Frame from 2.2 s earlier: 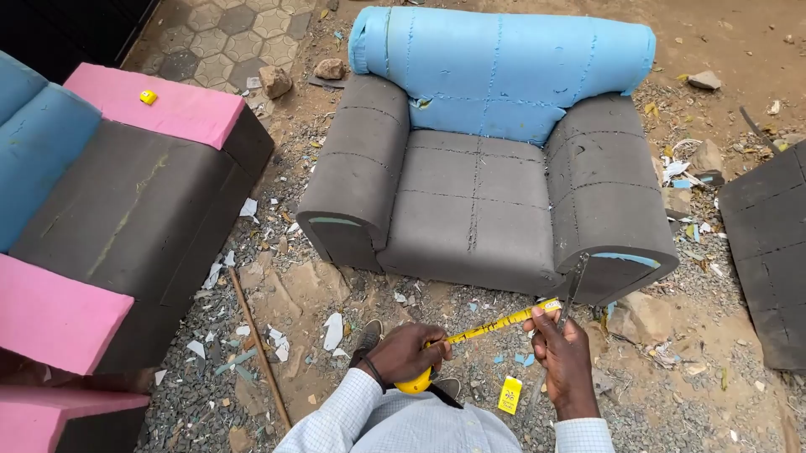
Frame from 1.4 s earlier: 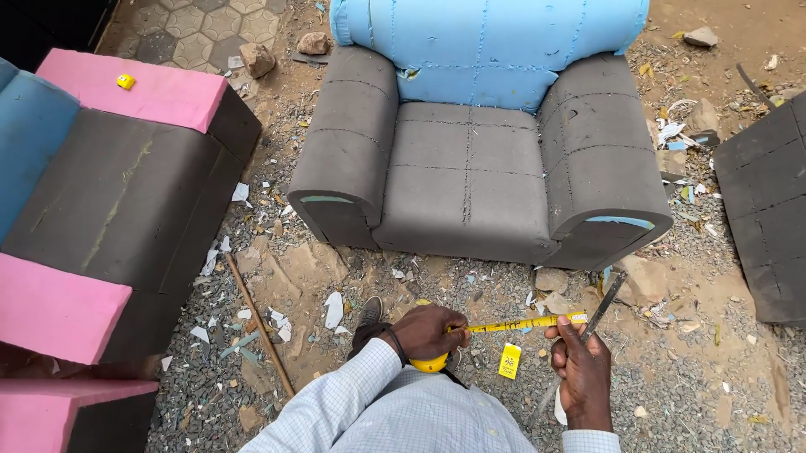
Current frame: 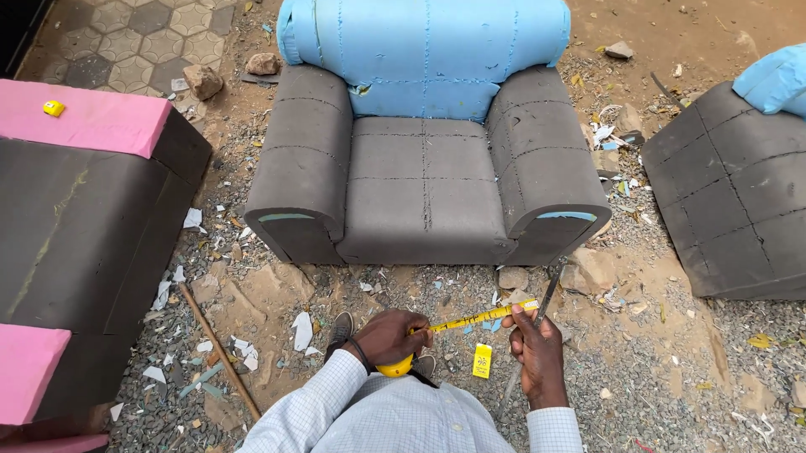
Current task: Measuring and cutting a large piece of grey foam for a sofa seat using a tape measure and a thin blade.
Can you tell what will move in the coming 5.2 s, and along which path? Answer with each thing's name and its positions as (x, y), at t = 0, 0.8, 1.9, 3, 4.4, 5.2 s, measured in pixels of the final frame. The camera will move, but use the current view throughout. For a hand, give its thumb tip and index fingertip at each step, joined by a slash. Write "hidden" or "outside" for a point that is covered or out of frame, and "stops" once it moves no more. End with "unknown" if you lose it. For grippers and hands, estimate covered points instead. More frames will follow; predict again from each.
yellow tape measure: (395, 361) (379, 328) (339, 242) (263, 189) (329, 220) (346, 223)
thin metal blade: (530, 337) (451, 296) (404, 231) (451, 129) (441, 200) (429, 226)
left hand: (430, 332)/(426, 346) (407, 295)/(404, 315) (370, 217)/(367, 235) (290, 167)/(291, 181) (338, 209)/(337, 220) (346, 213)/(337, 221)
right hand: (515, 308)/(515, 312) (434, 271)/(425, 289) (388, 205)/(386, 218) (447, 105)/(446, 114) (434, 187)/(435, 192) (424, 213)/(422, 218)

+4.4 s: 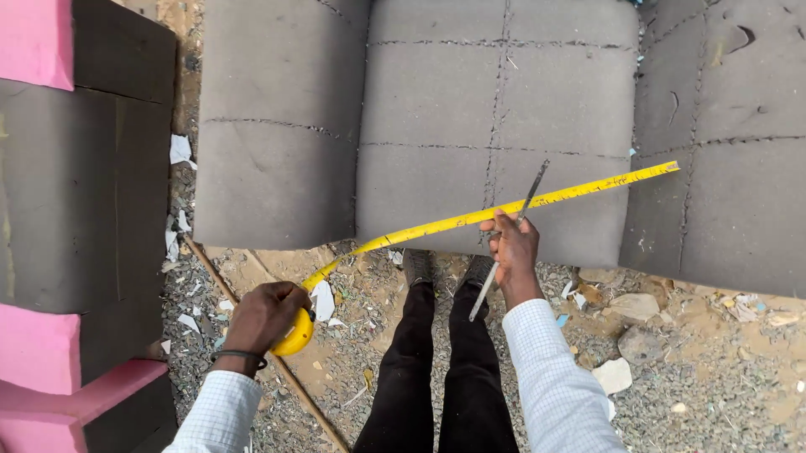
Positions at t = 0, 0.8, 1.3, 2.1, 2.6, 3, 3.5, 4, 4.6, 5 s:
yellow tape measure: (291, 331) (343, 248) (354, 234) (358, 229) (359, 226) (355, 231) (354, 230) (353, 230) (352, 230) (358, 228)
thin metal blade: (509, 240) (482, 237) (484, 237) (489, 203) (490, 205) (525, 231) (513, 228) (496, 242) (480, 249) (478, 246)
left hand: (307, 299)/(310, 314) (344, 225)/(333, 231) (345, 213)/(339, 221) (346, 210)/(344, 217) (350, 206)/(343, 213) (352, 206)/(342, 211) (351, 207)/(341, 210) (350, 206)/(340, 209) (350, 205)/(340, 210) (351, 208)/(348, 214)
right hand: (498, 211)/(499, 216) (476, 211)/(473, 217) (476, 211)/(474, 217) (475, 204)/(479, 203) (478, 211)/(490, 203) (517, 232)/(523, 228) (518, 234)/(519, 230) (501, 252)/(500, 250) (483, 260)/(484, 257) (479, 263)/(481, 261)

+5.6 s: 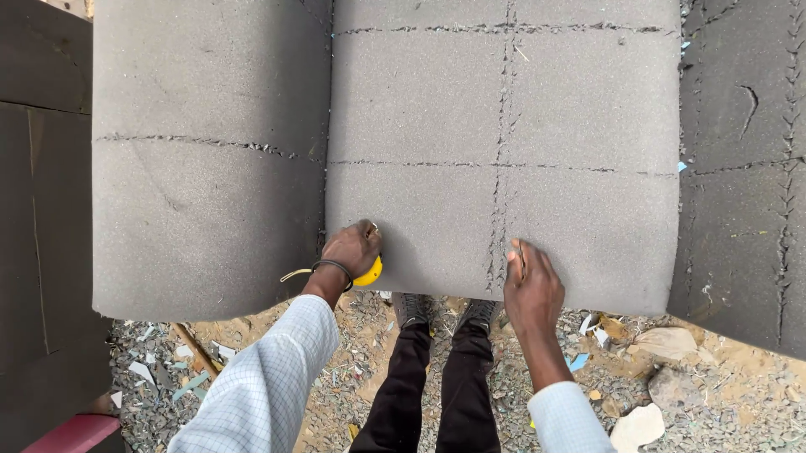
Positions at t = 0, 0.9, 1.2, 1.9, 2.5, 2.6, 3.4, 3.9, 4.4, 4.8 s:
yellow tape measure: (368, 269) hidden hidden hidden (411, 95) (422, 58) (410, 31) (403, 14) stops
thin metal blade: (515, 252) (517, 162) (529, 165) (549, 156) (557, 144) (558, 144) (566, 156) (570, 46) (552, 130) (556, 120)
left hand: (376, 236)/(374, 236) (442, 213)/(404, 160) (441, 215)/(403, 163) (442, 212)/(402, 160) (428, 140)/(414, 148) (433, 111)/(424, 114) (508, 23)/outside (515, 30)/outside (513, 22)/outside outside
right hand: (516, 257)/(517, 241) (506, 182)/(522, 157) (506, 173)/(518, 167) (520, 140)/(524, 163) (529, 142)/(529, 167) (530, 140)/(529, 166) (570, 152)/(535, 182) (567, 29)/(549, 50) (527, 164)/(536, 172) (550, 126)/(558, 127)

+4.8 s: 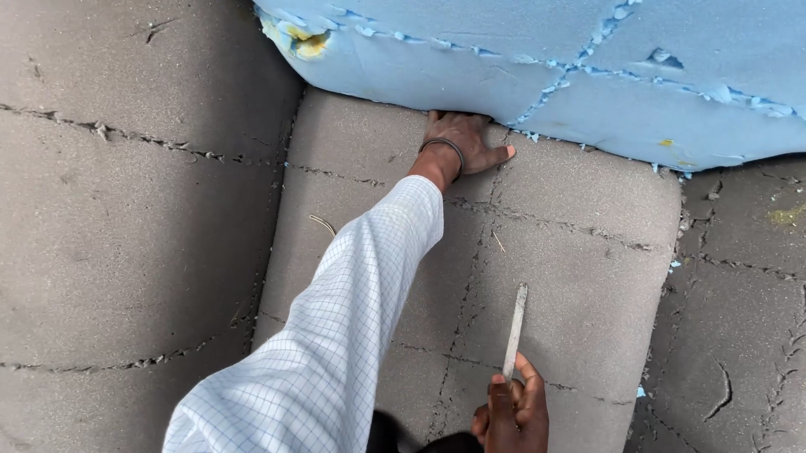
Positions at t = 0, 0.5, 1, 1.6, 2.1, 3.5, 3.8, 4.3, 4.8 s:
thin metal blade: (511, 355) (504, 216) (501, 199) (490, 210) (483, 228) (483, 284) (483, 290) (486, 234) (481, 249)
left hand: (516, 150)/(484, 134) (492, 125)/(484, 123) (491, 128)/(486, 128) (495, 125)/(484, 127) (494, 125)/(482, 121) (473, 208)/(486, 174) (437, 313)/(445, 275) (443, 322)/(446, 280) (440, 322)/(443, 280)
right hand: (502, 374)/(514, 353) (506, 228)/(514, 188) (494, 195)/(508, 160) (484, 210)/(498, 173) (482, 202)/(482, 211) (483, 258)/(487, 226) (483, 286)/(484, 251) (486, 208)/(491, 178) (482, 265)/(490, 224)

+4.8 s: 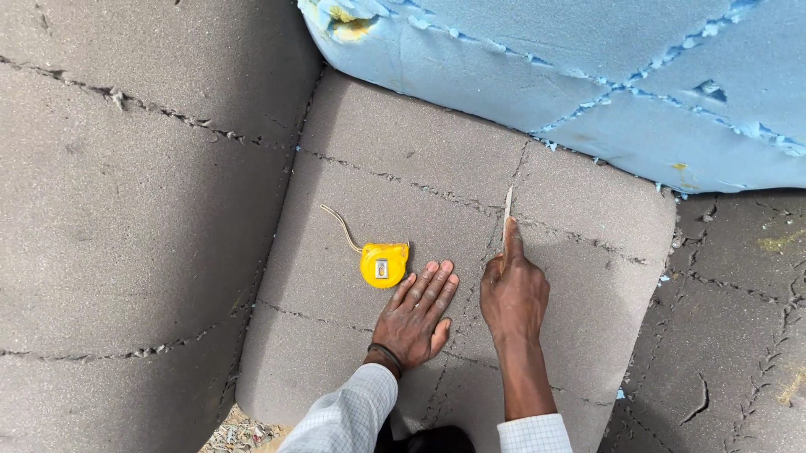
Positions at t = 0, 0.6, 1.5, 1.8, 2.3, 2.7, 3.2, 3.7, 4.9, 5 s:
thin metal blade: (504, 252) (509, 239) (502, 248) (496, 292) (495, 298) (492, 327) (485, 341) (475, 361) (458, 371) (459, 373)
left hand: (451, 320)/(459, 278) (449, 322)/(458, 278) (451, 320)/(461, 279) (450, 319)/(458, 277) (455, 315)/(461, 275) (445, 339)/(435, 289) (429, 374)/(414, 318) stops
right hand: (504, 267)/(514, 227) (511, 226)/(519, 193) (502, 238)/(510, 207) (497, 296)/(502, 262) (493, 291)/(501, 258) (485, 329)/(491, 291) (483, 344)/(487, 309) (473, 364)/(481, 326) (461, 363)/(468, 330) (460, 362)/(465, 330)

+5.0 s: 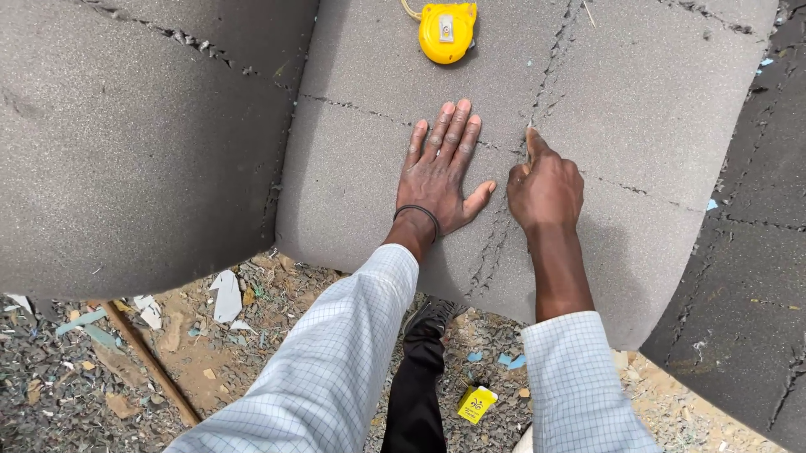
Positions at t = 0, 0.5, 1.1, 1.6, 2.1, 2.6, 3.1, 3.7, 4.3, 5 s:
thin metal blade: (529, 186) (518, 209) (512, 230) (507, 253) (497, 265) (489, 279) (482, 292) (478, 313) (471, 347) (461, 340)
right hand: (532, 169)/(536, 134) (522, 198)/(528, 161) (515, 232)/(519, 197) (510, 247)/(514, 209) (499, 263)/(506, 225) (484, 281)/(495, 242) (475, 286)/(489, 246) (483, 314)/(488, 272) (472, 344)/(486, 300) (464, 309)/(477, 274)

